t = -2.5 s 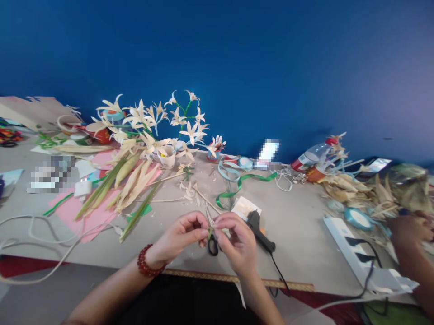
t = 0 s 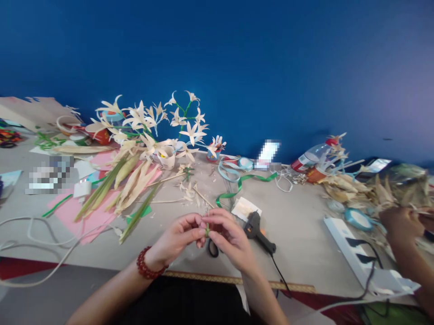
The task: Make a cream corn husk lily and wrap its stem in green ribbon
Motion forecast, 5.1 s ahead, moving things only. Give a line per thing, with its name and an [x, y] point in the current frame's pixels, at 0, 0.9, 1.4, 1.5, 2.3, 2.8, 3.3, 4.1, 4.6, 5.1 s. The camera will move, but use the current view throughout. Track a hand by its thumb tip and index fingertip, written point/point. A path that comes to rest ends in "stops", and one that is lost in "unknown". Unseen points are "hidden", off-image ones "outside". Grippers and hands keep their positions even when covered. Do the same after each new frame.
small green husk piece: [207, 230] [206, 236] [206, 238] [206, 238] [209, 230] [209, 233] [206, 224] stops
left hand: [207, 231]/[203, 231] [208, 233]/[203, 226] [208, 235]/[202, 227] [207, 234]/[202, 225] [201, 231]/[206, 225] [205, 235]/[210, 234] [200, 230]/[207, 222] [196, 229]/[204, 218] [203, 222]/[207, 223] [200, 223]/[203, 224]
right hand: [213, 234]/[206, 222] [205, 246]/[203, 229] [207, 245]/[207, 239] [209, 241]/[208, 240] [217, 232]/[214, 233] [219, 233]/[218, 237] [222, 229]/[220, 229] [210, 227]/[208, 227] [212, 222]/[210, 226] [210, 223]/[210, 228]

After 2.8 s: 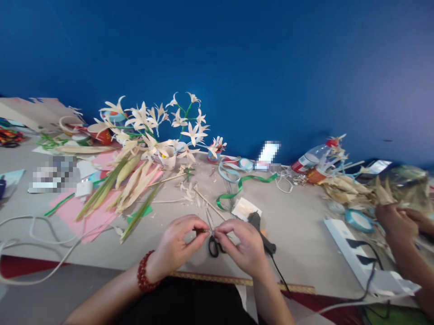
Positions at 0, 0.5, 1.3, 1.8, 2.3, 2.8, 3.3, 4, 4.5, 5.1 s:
small green husk piece: [209, 232] [206, 223] [205, 222] [207, 218] [205, 221] [203, 222] [206, 219] [206, 226] stops
left hand: [205, 234]/[210, 233] [200, 229]/[207, 221] [196, 228]/[204, 218] [203, 221]/[207, 223] [200, 223]/[203, 224] [198, 221]/[199, 224] [200, 221]/[204, 219] [201, 226]/[205, 228] [200, 228]/[206, 230] [199, 225]/[203, 226]
right hand: [219, 232]/[218, 236] [222, 228]/[220, 228] [210, 226]/[208, 226] [212, 221]/[210, 225] [210, 222]/[210, 227] [208, 223]/[208, 227] [211, 224]/[210, 227] [213, 229]/[212, 235] stops

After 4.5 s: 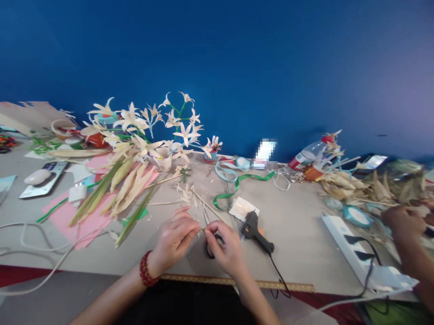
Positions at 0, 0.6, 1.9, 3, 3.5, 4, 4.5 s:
small green husk piece: [202, 228] [201, 226] [192, 232] [199, 224] [202, 226] [200, 220] [197, 216]
thin wire stem: hidden hidden hidden [208, 237] [212, 237] [217, 228] [203, 225]
left hand: [195, 230]/[201, 231] [194, 227]/[198, 227] [186, 230]/[185, 235] [192, 225]/[196, 226] [197, 225]/[198, 230] [193, 219]/[193, 222] [189, 218]/[190, 221]
right hand: [208, 231]/[208, 238] [210, 228]/[208, 236] [210, 191]/[209, 186] [213, 223]/[213, 225] [212, 224]/[210, 226] [226, 233]/[220, 229] [206, 235]/[202, 239]

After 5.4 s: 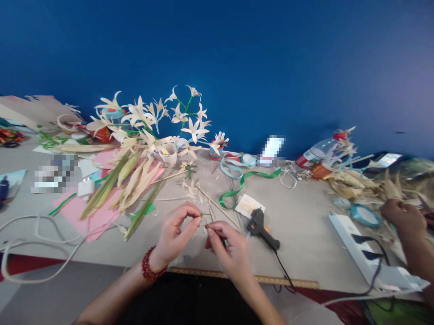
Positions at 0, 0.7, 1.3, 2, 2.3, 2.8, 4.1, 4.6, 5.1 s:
small green husk piece: [205, 215] [206, 215] [206, 221] [206, 227] [206, 224] [207, 222] [203, 223] stops
right hand: [211, 231]/[206, 234] [211, 231]/[207, 235] [212, 233]/[208, 235] [212, 236]/[207, 239] [211, 236]/[206, 239] [209, 230]/[205, 237] [206, 232]/[204, 239] [203, 234]/[202, 235] [209, 226]/[205, 224]

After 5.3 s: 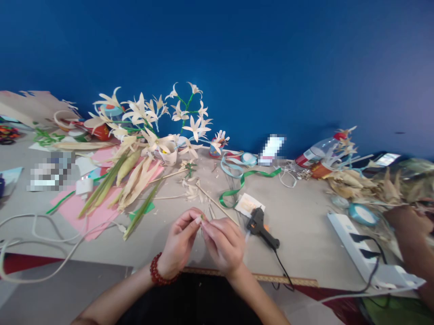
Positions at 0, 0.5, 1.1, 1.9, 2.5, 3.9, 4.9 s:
small green husk piece: [203, 218] [202, 223] [206, 223] [206, 228] [207, 234] [207, 226] [208, 220]
left hand: [201, 218]/[201, 224] [203, 220]/[202, 224] [205, 220]/[205, 227] [206, 225]/[200, 222] [203, 232]/[202, 233] [207, 229]/[204, 231] [207, 221]/[208, 226]
right hand: [207, 229]/[201, 224] [207, 231]/[201, 230] [213, 224]/[206, 220] [214, 230]/[206, 230] [215, 231]/[209, 237] [210, 225]/[210, 225] [211, 220]/[213, 225]

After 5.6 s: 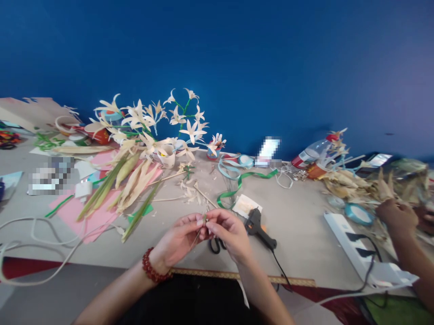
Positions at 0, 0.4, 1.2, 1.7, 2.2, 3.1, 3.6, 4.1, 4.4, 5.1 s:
small green husk piece: [205, 219] [201, 216] [206, 218] [207, 214] [201, 211] [206, 207] [209, 205] [203, 206] [203, 208] [205, 209]
thin wire stem: [196, 239] [197, 230] hidden hidden hidden hidden [205, 222] [197, 223] hidden hidden
black hot glue gun: [258, 227] [255, 223] [256, 225] [261, 220] [263, 222] [334, 231] [243, 223] [230, 227] [237, 229] [228, 233]
white printed card: [246, 206] [246, 206] [246, 206] [246, 206] [246, 206] [260, 212] [254, 210] stops
left hand: [204, 221]/[203, 227] [200, 217]/[198, 222] [200, 220]/[204, 222] [202, 216]/[201, 221] [198, 212]/[197, 217] [251, 205]/[249, 209] [212, 208]/[208, 211] [203, 210]/[200, 215] [200, 211]/[199, 215] [199, 215]/[202, 218]
right hand: [208, 224]/[206, 218] [256, 226]/[257, 216] [261, 235]/[260, 225] [266, 233]/[264, 222] [268, 234]/[265, 224] [330, 241]/[314, 226] [239, 233]/[233, 236] [227, 238]/[224, 239] [232, 240]/[227, 242] [228, 244]/[225, 241]

